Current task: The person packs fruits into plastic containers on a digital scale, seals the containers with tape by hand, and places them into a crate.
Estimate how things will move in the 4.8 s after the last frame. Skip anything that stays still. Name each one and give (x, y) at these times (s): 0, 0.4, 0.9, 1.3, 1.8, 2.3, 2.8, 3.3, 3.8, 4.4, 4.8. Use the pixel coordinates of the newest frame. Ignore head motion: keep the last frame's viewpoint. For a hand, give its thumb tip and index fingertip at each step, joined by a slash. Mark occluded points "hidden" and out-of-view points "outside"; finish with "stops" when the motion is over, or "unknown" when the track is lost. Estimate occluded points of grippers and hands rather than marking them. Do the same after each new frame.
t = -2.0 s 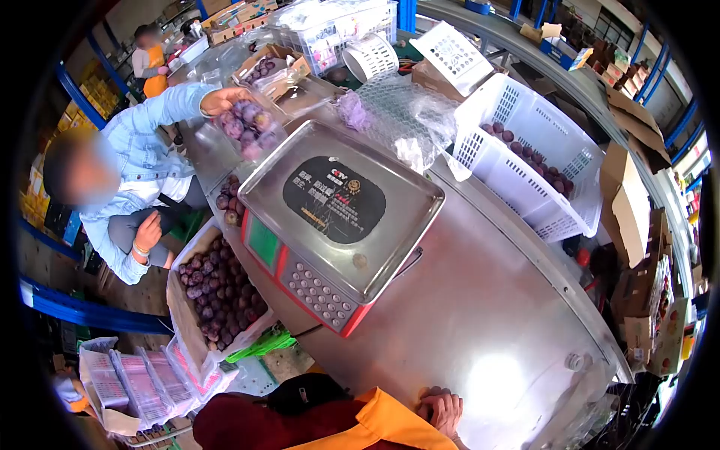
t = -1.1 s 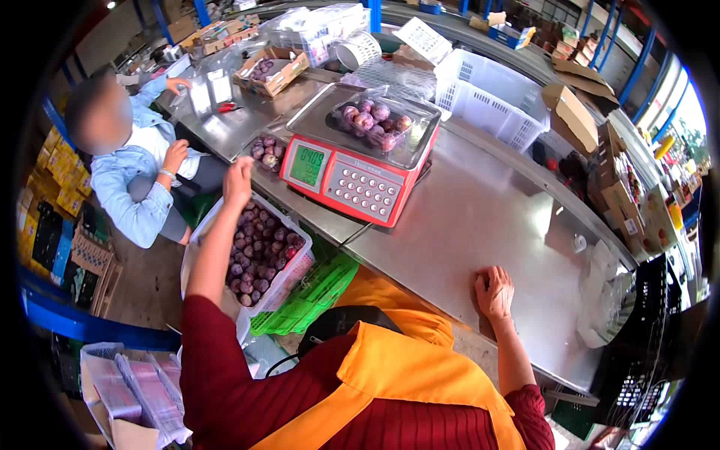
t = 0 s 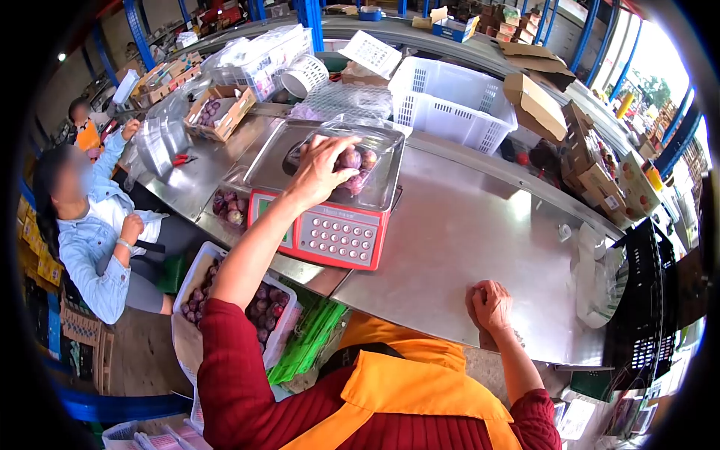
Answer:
clear plastic clamshell of plums: (351, 161) (351, 161) (351, 161) (351, 161) (351, 161) (351, 161) (351, 161) (351, 161) (351, 161) (351, 161) (333, 158)
reddish plum: hidden hidden hidden hidden (264, 127) (318, 110) (317, 129) stops
pale pink plum: hidden hidden hidden hidden hidden hidden hidden (206, 179) (279, 145) (305, 141) (305, 141)
left hand: (346, 168)/(355, 139) (242, 204)/(233, 200) (245, 204)/(235, 197) (242, 201)/(231, 195) (270, 136)/(271, 124) (288, 134)/(321, 109) (287, 112)/(295, 107) (213, 154)/(223, 152) (284, 155)/(281, 132) (280, 133)/(280, 124) (296, 141)/(304, 142)
right hand: (481, 292)/(481, 289) (481, 290)/(481, 287) (480, 290)/(480, 287) (480, 290)/(481, 287) (481, 290)/(482, 287) (482, 291)/(483, 286) (483, 291)/(483, 287) (476, 283)/(477, 279) (441, 271)/(441, 266) (411, 205)/(408, 197) (376, 175)/(374, 176)

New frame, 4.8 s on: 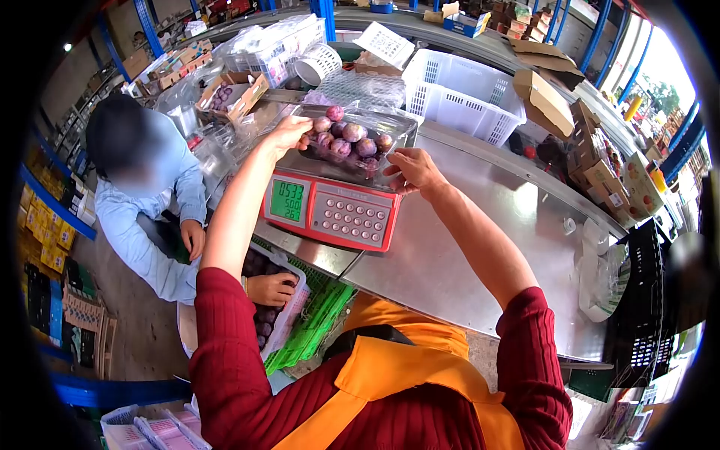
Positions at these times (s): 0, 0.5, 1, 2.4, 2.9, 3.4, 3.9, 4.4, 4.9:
clear plastic clamshell of plums: (349, 141) (423, 161) (506, 288) (531, 294) stops
reddish plum: (334, 114) (392, 124) (489, 265) (495, 266) (522, 292) (513, 287) stops
pale pink plum: (322, 124) (386, 143) (483, 282) (513, 285) (513, 285) (513, 285) (506, 264) (505, 279) (516, 290)
left hand: (312, 123)/(320, 125) (378, 154)/(381, 142) (469, 291)/(471, 273) (495, 269)/(498, 255) (520, 296)/(527, 291) (496, 254)/(503, 245) (487, 267)/(488, 249) (481, 284)/(489, 269) (496, 287)/(501, 282)
right hand: (390, 158)/(388, 159) (468, 176)/(460, 158) (530, 307)/(530, 289) (538, 289)/(541, 284) (536, 295)/(536, 290) (544, 299)/(545, 295) (496, 283)/(494, 271) (489, 264)/(497, 257) (506, 250)/(503, 247)

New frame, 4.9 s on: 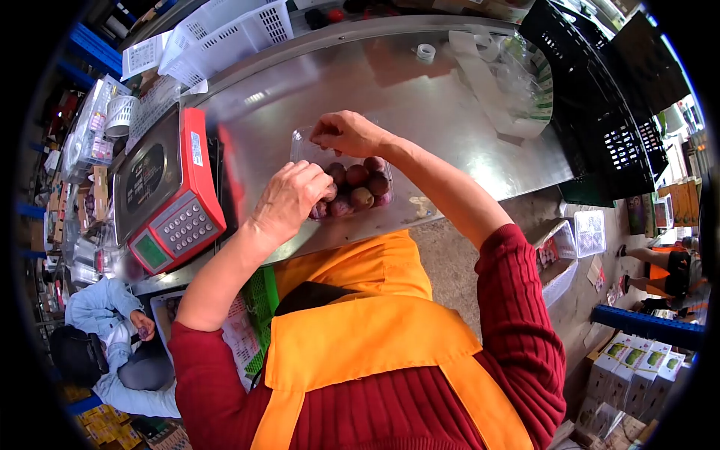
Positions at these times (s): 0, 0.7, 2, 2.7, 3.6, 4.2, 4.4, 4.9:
clear plastic clamshell of plums: (347, 182) (341, 182) (418, 129) (499, 83) stops
dark red plum: hidden hidden hidden hidden (139, 294) (180, 274) (243, 260) hidden
left hand: (325, 194)/(326, 184) (275, 142)/(289, 142) (369, 171)/(366, 155) (212, 315)/(214, 310) (142, 291)/(134, 293) (194, 279)/(176, 265) (255, 266)/(254, 258) (211, 220)/(192, 200)
right hand: (318, 142)/(317, 140) (398, 200)/(390, 188) (457, 126)/(455, 126) (353, 198)/(355, 195) (349, 197)/(351, 193) (349, 200)/(350, 195) (351, 199)/(353, 193) (349, 202)/(349, 198)

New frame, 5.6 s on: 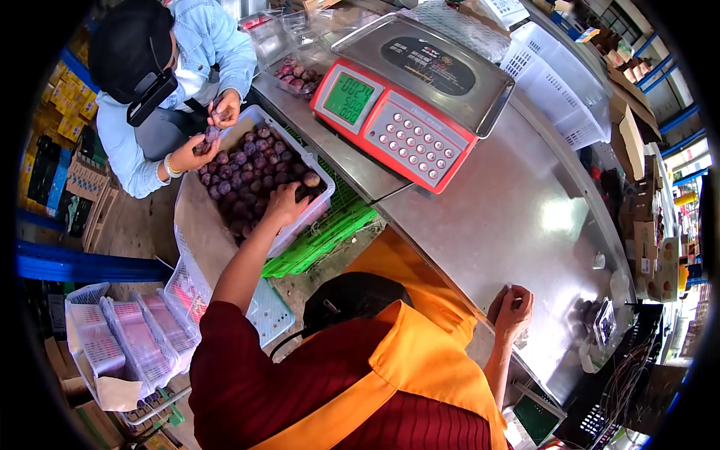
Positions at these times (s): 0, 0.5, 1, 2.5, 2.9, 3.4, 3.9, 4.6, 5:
purple and yellow plum: (302, 193) (290, 182) (430, 246) (507, 244) (506, 261) (503, 286) (496, 282) (479, 298) (470, 295)
purple plum: hidden hidden hidden (450, 262) (478, 261) (485, 264) (501, 259) (478, 279) (467, 278)
purple plum: hidden hidden (401, 261) (427, 271) (458, 274) (458, 258) (475, 254) (474, 256) (467, 258)
left hand: (302, 200)/(296, 180) (299, 188)/(292, 175) (415, 246)/(431, 228) (448, 255)/(462, 252) (476, 259)/(482, 251) (475, 282)/(490, 245) (484, 260)/(493, 234) (475, 277)/(497, 221) (474, 279)/(484, 227)
right hand: (512, 292)/(514, 290) (514, 291)/(516, 289) (431, 279)/(449, 238) (524, 250)/(500, 233) (504, 269)/(498, 269) (481, 290)/(497, 263) (517, 257)/(494, 249) (499, 263)/(466, 264) (486, 254)/(454, 256)

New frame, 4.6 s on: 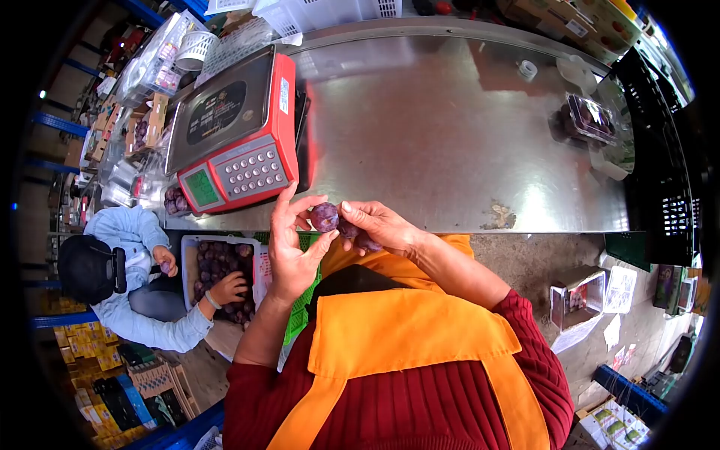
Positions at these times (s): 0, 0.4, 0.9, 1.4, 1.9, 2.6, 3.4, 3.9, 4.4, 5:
clear plastic clamshell of plums: (177, 201) (177, 201) (177, 201) (178, 210) (144, 210) (204, 119) stops
purple and yellow plum: (367, 241) (359, 245) (337, 249) (346, 248) (358, 253) (406, 230) hidden hidden hidden hidden
purple plum: (348, 228) (342, 234) (319, 237) (328, 235) (339, 240) (390, 211) hidden hidden hidden hidden
purple plum: (324, 216) (327, 221) (327, 214) (334, 214) (343, 219) (393, 187) (178, 138) (186, 111) stops
left hand: (335, 233)/(292, 183) (329, 238)/(299, 193) (168, 220)/(168, 225) (162, 229)/(169, 229) (131, 237)/(136, 238) (163, 152)/(173, 156) (198, 267)/(200, 265) (201, 260)/(202, 258) (188, 258)/(191, 257) (201, 250)/(203, 248)
right hand: (344, 201)/(332, 225) (331, 204)/(321, 227) (322, 195)/(307, 227) (330, 198)/(320, 225) (339, 203)/(329, 230) (403, 168)/(378, 194) (181, 138)/(171, 133) (167, 79)/(175, 76) (413, 64)/(410, 62) (221, 77)/(228, 64)

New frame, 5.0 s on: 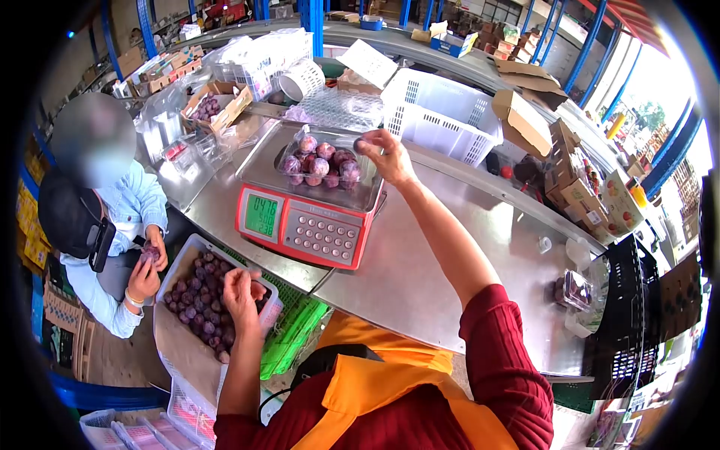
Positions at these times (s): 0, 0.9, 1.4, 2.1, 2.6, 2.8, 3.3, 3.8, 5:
yellowish red plum: hidden hidden hidden (243, 281) (243, 267) (249, 264) (291, 137) (288, 149) (300, 153)
left hand: (244, 272)/(245, 271) (210, 271)/(211, 270) (229, 283)/(228, 281) (251, 291)/(233, 271) (233, 278)/(242, 252) (240, 275)/(247, 249) (295, 144)/(290, 125) (287, 136)/(287, 131) (302, 134)/(307, 138)
right hand: (358, 146)/(365, 136) (459, 226)/(456, 225) (449, 268)/(446, 262) (436, 288)/(433, 283) (437, 290)/(434, 286) (437, 291)/(434, 286) (436, 292)/(434, 288) (435, 292)/(433, 289) (370, 169)/(367, 160)

